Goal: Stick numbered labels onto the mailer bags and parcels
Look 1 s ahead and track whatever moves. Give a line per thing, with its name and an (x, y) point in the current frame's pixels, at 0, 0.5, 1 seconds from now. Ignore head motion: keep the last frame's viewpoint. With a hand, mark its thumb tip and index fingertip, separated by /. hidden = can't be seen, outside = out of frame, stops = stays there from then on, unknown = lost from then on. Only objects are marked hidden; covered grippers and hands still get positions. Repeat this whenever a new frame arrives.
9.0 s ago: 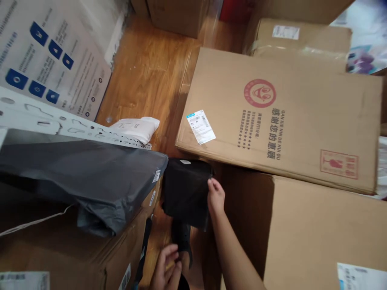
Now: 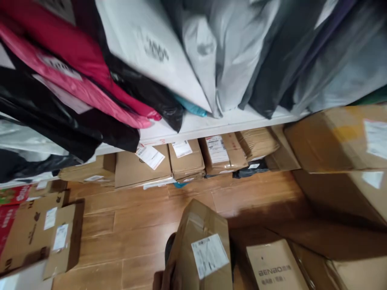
small cardboard box with white shipping label: hidden (148, 212) (139, 196)
right hand: (191, 262)/(191, 246) (165, 256)/(189, 219) (158, 232)/(171, 201)

